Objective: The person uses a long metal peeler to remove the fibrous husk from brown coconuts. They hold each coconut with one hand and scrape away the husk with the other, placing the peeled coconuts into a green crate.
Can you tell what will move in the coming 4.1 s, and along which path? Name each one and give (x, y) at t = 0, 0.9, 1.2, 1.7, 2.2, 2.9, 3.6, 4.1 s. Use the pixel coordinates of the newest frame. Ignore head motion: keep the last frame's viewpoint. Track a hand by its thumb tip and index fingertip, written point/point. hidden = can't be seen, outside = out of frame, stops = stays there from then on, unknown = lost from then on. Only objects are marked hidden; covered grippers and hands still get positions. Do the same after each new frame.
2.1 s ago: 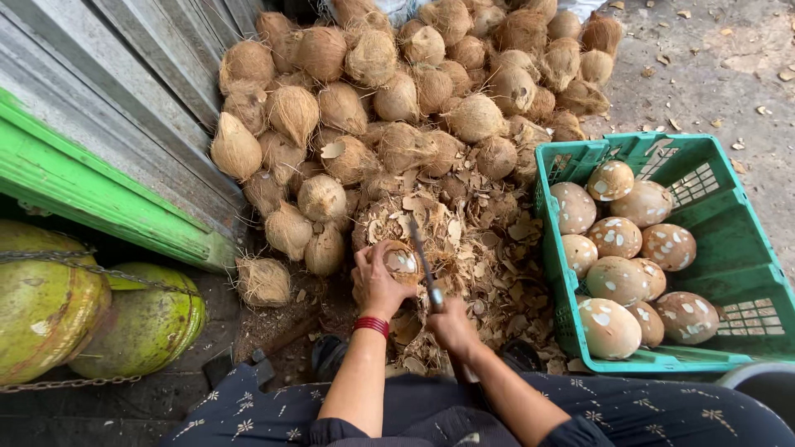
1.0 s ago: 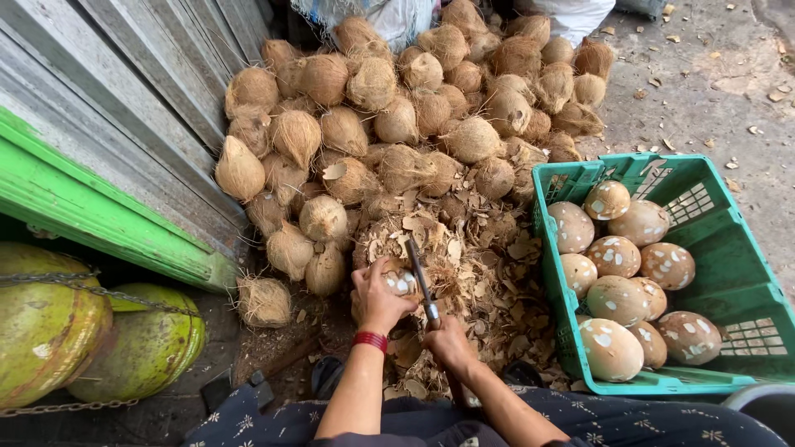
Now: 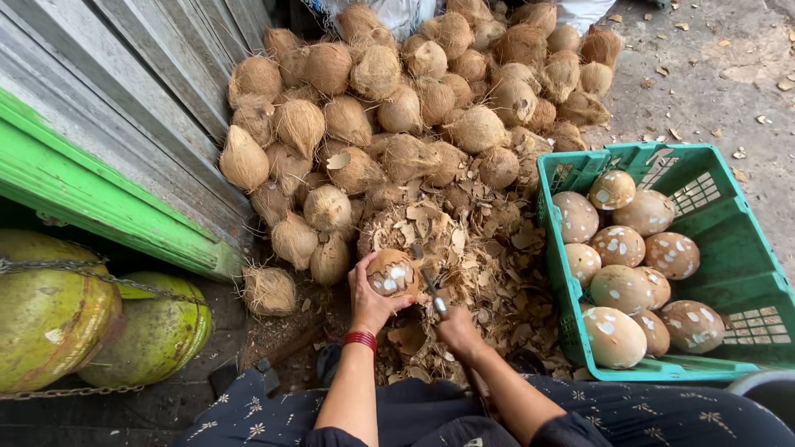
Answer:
long metal knife: (435, 293) (414, 280) (424, 294) (434, 292) (432, 290) (435, 294) (420, 298) (432, 301)
right hand: (442, 327)/(437, 324) (427, 327)/(433, 321) (429, 331)/(427, 325) (431, 332)/(433, 326) (434, 322)/(430, 318) (433, 333)/(437, 328) (427, 338)/(433, 330) (435, 335)/(436, 334)

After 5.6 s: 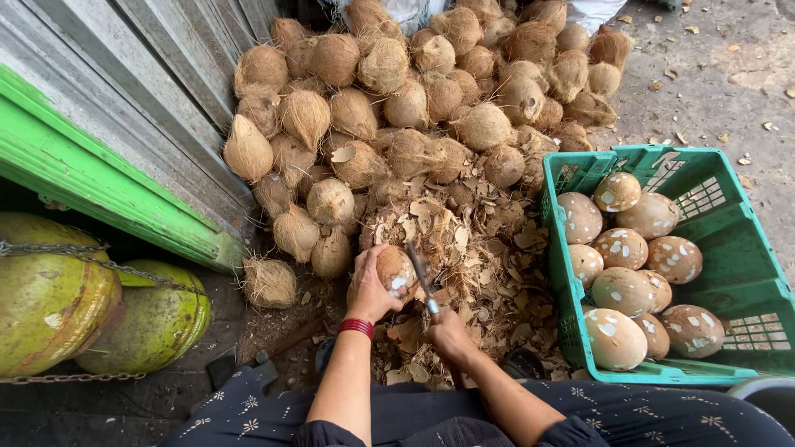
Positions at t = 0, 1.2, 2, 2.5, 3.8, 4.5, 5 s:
long metal knife: (427, 294) (430, 285) (433, 268) (428, 267) (430, 291) (453, 276) (443, 263)
left hand: (401, 309)/(384, 248) (403, 286)/(370, 248) (409, 290)/(380, 250) (408, 293)/(381, 250) (405, 298)/(372, 258) (410, 299)/(378, 262) (415, 291)/(373, 262)
right hand: (430, 329)/(432, 324) (427, 326)/(432, 318) (431, 311)/(435, 307) (429, 312)/(434, 308) (422, 332)/(426, 322) (435, 316)/(441, 312) (432, 310)/(438, 308)

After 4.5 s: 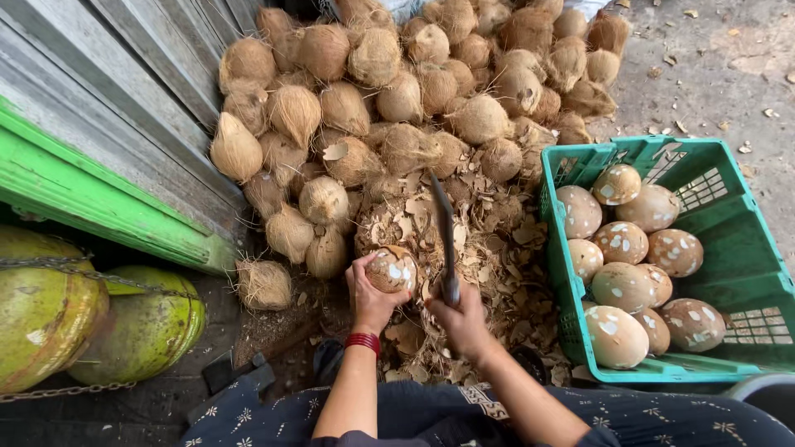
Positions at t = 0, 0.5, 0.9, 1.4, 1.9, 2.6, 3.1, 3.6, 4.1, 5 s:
long metal knife: (450, 271) (439, 258) (432, 291) (436, 277) (427, 295) (423, 283) (450, 286) (469, 266) (449, 274) (441, 268)
left hand: (407, 295)/(374, 258) (411, 286)/(369, 258) (412, 290)/(370, 258) (410, 297)/(367, 257) (398, 312)/(376, 256) (416, 281)/(378, 240) (424, 294)/(405, 244) (408, 284)/(407, 251) (408, 285)/(409, 253) (408, 286)/(382, 234)
right hand: (432, 311)/(438, 307) (429, 306)/(435, 304) (426, 332)/(432, 327) (432, 315)/(437, 307) (428, 342)/(434, 340) (431, 314)/(428, 309) (442, 325)/(444, 321) (445, 306)/(457, 306) (440, 317)/(449, 310) (438, 313)/(446, 310)

